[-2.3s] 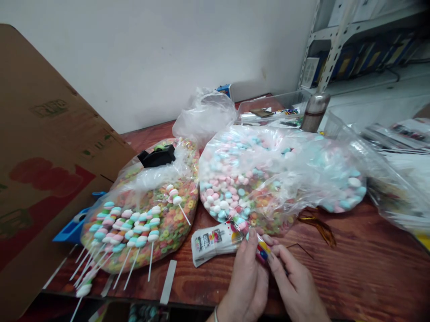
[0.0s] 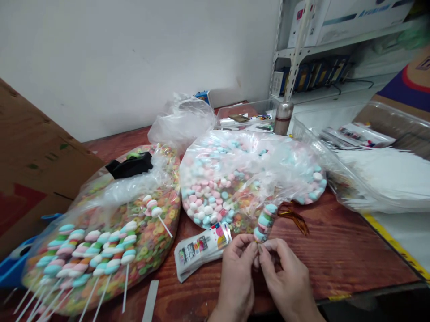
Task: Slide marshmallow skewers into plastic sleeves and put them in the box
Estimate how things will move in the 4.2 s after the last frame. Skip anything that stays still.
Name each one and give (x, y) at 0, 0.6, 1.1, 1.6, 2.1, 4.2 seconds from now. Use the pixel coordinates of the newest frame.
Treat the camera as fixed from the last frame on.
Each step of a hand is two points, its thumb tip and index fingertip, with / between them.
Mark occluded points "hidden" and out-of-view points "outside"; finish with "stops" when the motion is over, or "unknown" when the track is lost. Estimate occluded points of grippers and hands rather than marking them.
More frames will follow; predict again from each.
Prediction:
marshmallow skewer in printed sleeve: (265, 224) (261, 229) (281, 283) (262, 271) (259, 259) hidden
printed clear plastic sleeve: (202, 245) (202, 245) (202, 245) (202, 245) (202, 245) (195, 253)
gold twist tie: (258, 244) (260, 251) (265, 255) (269, 258) (264, 251) hidden
left hand: (256, 242)/(258, 243) (261, 250)/(259, 231) (255, 258)/(274, 246) (266, 258)/(270, 241) (265, 257)/(274, 240) (194, 314)/(203, 309)
right hand: (261, 250)/(260, 255) (264, 252)/(267, 265) (266, 265)/(267, 276) (269, 252)/(277, 266) (265, 254)/(265, 263) (214, 232)/(212, 234)

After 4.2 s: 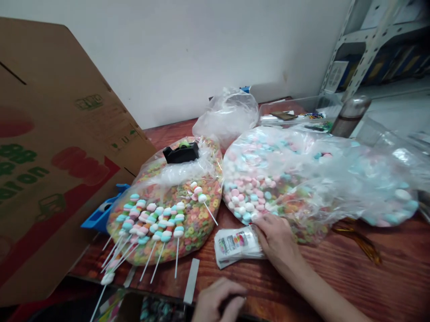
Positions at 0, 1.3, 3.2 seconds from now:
printed clear plastic sleeve: (239, 241) (267, 219) (184, 275)
left hand: (239, 297)/(246, 296) (282, 275)/(280, 264) (179, 266)/(186, 272)
right hand: (256, 226)/(254, 228) (294, 219)/(290, 219) (213, 259)/(211, 261)

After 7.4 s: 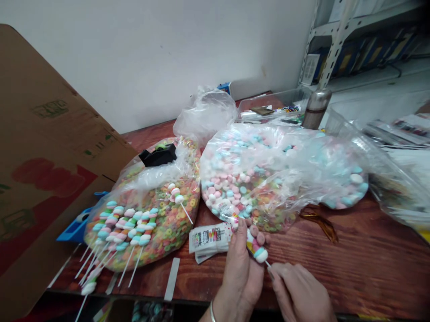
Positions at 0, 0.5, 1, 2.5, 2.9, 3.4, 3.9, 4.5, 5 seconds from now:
pastel marshmallow skewer: (251, 243) (247, 237) (248, 235) (250, 227) (260, 228) (267, 232) (264, 224) (272, 222) (297, 234)
printed clear plastic sleeve: (239, 228) (239, 227) (240, 225) (249, 225) (258, 225) (267, 230) (264, 224) (272, 222) (297, 234)
gold twist tie: hidden hidden hidden hidden hidden hidden (328, 222) (311, 225) (281, 245)
left hand: (243, 219)/(248, 224) (242, 219)/(250, 221) (239, 216)/(248, 218) (266, 239)/(271, 233) (274, 247)/(281, 240) (279, 255)/(281, 257) (273, 240)/(269, 236) (267, 237)/(266, 238) (275, 247)/(283, 247)
right hand: (275, 275)/(270, 275) (270, 263)/(272, 285) (275, 257)/(270, 279) (272, 247)/(268, 252) (278, 250)/(276, 267) (281, 256)/(271, 269) (333, 229)/(330, 237) (316, 230)/(317, 241) (285, 252)/(284, 260)

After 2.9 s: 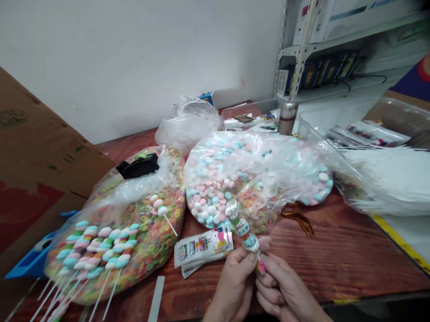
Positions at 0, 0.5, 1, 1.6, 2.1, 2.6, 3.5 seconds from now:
pastel marshmallow skewer: (245, 233) (252, 236) (249, 228) (256, 226) (279, 235) (268, 221) (272, 287)
printed clear plastic sleeve: (243, 230) (251, 234) (249, 228) (256, 226) (279, 235) (268, 221) (272, 287)
gold twist tie: hidden hidden (306, 220) (292, 225) (266, 247) (261, 240) (262, 253)
left hand: (257, 251)/(265, 242) (263, 257)/(266, 259) (257, 243)/(254, 240) (252, 241)/(251, 242) (260, 250)/(267, 249) (259, 238)/(261, 240) (256, 258)/(272, 279)
right hand: (261, 253)/(261, 270) (264, 258)/(257, 273) (310, 226)/(308, 233) (296, 229)/(298, 239) (269, 254)/(269, 262) (265, 247)/(263, 247) (271, 256)/(273, 269)

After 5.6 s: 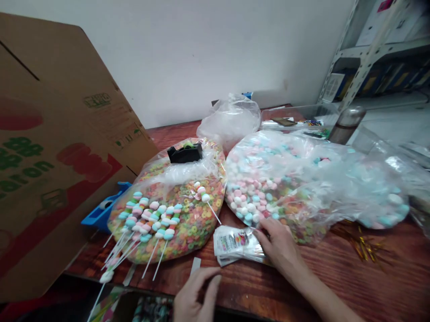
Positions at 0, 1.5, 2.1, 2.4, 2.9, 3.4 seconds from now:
printed clear plastic sleeve: (237, 240) (289, 213) (282, 240) (277, 238) (271, 239) (266, 240)
left hand: (217, 281)/(221, 274) (272, 259)/(269, 243) (270, 227)/(268, 233) (266, 227)/(266, 240) (257, 228)/(258, 237) (255, 230)/(256, 238)
right hand: (257, 230)/(259, 236) (304, 213)/(304, 218) (295, 242)/(310, 263) (299, 244)/(301, 257) (293, 255)/(292, 240) (288, 254)/(288, 245)

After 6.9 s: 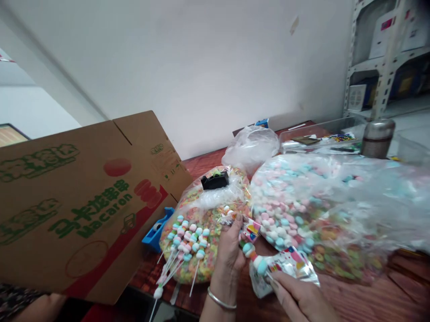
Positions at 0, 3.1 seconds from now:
printed clear plastic sleeve: (241, 224) (313, 240)
pastel marshmallow skewer: (254, 257) (357, 276)
left hand: (245, 214)/(244, 216) (320, 239)/(326, 243)
right hand: (275, 286)/(272, 300) (395, 320)/outside

